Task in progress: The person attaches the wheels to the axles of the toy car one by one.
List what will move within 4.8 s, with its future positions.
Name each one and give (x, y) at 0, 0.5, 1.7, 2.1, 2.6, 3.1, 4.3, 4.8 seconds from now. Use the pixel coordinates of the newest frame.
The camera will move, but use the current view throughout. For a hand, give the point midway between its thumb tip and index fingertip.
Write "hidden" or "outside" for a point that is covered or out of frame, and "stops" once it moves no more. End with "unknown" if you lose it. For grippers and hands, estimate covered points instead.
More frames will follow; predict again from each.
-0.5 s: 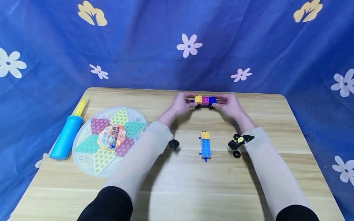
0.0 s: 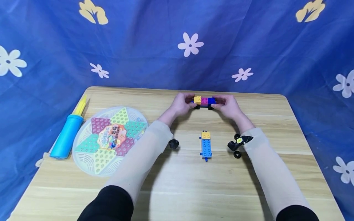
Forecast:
light blue and yellow block car: (206, 145) (206, 145) (206, 145) (206, 145) (207, 145) (203, 133) (195, 126) (195, 127)
black toy wheel: (237, 154) (237, 154) (237, 154) (237, 154) (237, 153) (235, 147) (207, 133) (205, 136)
left hand: (187, 99) (180, 100) (198, 145) (201, 147) (201, 146) (198, 136) (188, 130) (187, 132)
right hand: (203, 101) (210, 101) (227, 138) (228, 152) (226, 155) (225, 149) (198, 135) (197, 137)

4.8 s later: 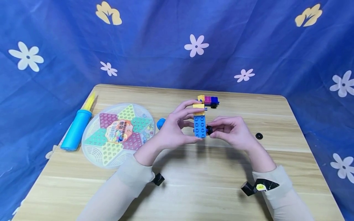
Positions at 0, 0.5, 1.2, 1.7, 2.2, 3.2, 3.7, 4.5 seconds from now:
light blue and yellow block car: (200, 122) (199, 122) (198, 123) (198, 122) (200, 123) (202, 125) (204, 126) (206, 126)
black toy wheel: (209, 130) (207, 130) (208, 130) (206, 130) (209, 132) (208, 135) (209, 137) (207, 139)
left hand: (193, 126) (192, 126) (191, 126) (191, 126) (194, 125) (194, 130) (195, 132) (198, 117)

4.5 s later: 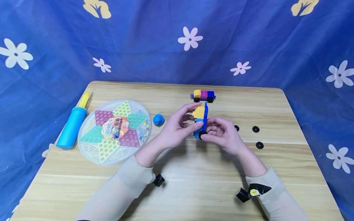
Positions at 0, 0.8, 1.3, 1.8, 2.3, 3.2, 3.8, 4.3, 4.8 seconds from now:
light blue and yellow block car: (201, 121) (194, 122) (190, 123) (189, 124) (192, 125) (196, 127) (197, 129) (197, 132) (197, 133)
black toy wheel: (202, 134) (197, 134) (193, 136) (192, 137) (194, 138) (200, 140) (200, 142) (201, 145) (201, 146)
black toy wheel: (237, 128) (237, 128) (237, 128) (235, 128) (231, 124) (209, 121) (202, 122) (201, 125) (201, 126)
left hand: (192, 113) (187, 113) (182, 115) (182, 116) (184, 117) (189, 121) (191, 122) (191, 125) (191, 126)
right hand: (193, 132) (206, 128) (225, 128) (225, 128) (222, 124) (200, 122) (192, 124) (192, 127) (192, 128)

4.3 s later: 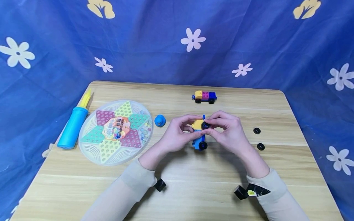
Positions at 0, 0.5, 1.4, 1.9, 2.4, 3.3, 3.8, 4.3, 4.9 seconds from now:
light blue and yellow block car: (199, 133) (200, 134) (198, 127) (195, 129) (199, 131) (200, 121) (198, 121) (193, 120) (190, 121)
black toy wheel: (203, 145) (203, 147) (197, 142) hidden hidden hidden hidden (195, 109) (193, 110)
black toy wheel: (205, 125) (205, 127) (207, 127) (203, 134) hidden hidden hidden (201, 126) (196, 128)
left hand: (193, 126) (194, 127) (189, 126) (188, 129) (189, 131) (182, 117) (186, 115) (183, 114) (182, 115)
right hand: (194, 128) (194, 128) (197, 130) (197, 130) (191, 132) (197, 127) (194, 132) (199, 130) (228, 129)

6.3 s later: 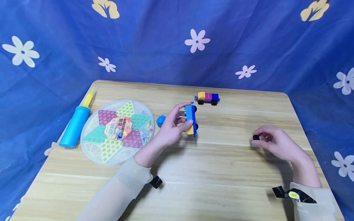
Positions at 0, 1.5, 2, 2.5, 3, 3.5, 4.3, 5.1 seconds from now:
light blue and yellow block car: (191, 120) (199, 119) (198, 119) (198, 121) (193, 122) (190, 123) (190, 122) (196, 124)
black toy wheel: (195, 109) (204, 108) (203, 110) (202, 111) (198, 111) (195, 112) (195, 112) (201, 114)
black toy wheel: (256, 138) (205, 129) (201, 131) (200, 132) (197, 132) (194, 133) (195, 133) (200, 136)
black toy wheel: (260, 134) (260, 134) (260, 134) (260, 134) (260, 134) (260, 134) (258, 132) (237, 119)
left hand: (183, 112) (191, 111) (192, 111) (191, 112) (187, 113) (184, 113) (184, 114) (190, 116)
right hand: (244, 140) (194, 132) (190, 134) (189, 135) (206, 126) (237, 122) (246, 132) (226, 120)

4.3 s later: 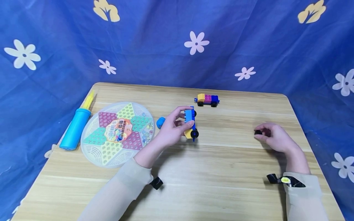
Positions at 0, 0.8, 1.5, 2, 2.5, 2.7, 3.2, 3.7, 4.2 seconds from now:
light blue and yellow block car: (190, 123) (196, 125) (200, 127) (201, 128) (201, 130) (201, 130) (199, 124) stops
black toy wheel: (195, 114) (201, 115) (205, 116) hidden hidden hidden hidden hidden hidden
black toy wheel: (195, 134) (200, 137) (204, 139) (205, 139) (205, 141) (205, 141) (198, 138) hidden hidden
black toy wheel: (258, 133) (236, 119) (212, 120) (207, 120) (206, 121) (205, 121) (209, 123) (211, 128) hidden
left hand: (184, 115) (190, 117) (194, 119) (197, 121) (197, 123) (197, 123) (192, 120) (193, 124) (193, 125)
right hand: (246, 133) (226, 121) (200, 121) (195, 122) (195, 123) (195, 123) (199, 124) (196, 123) (196, 126)

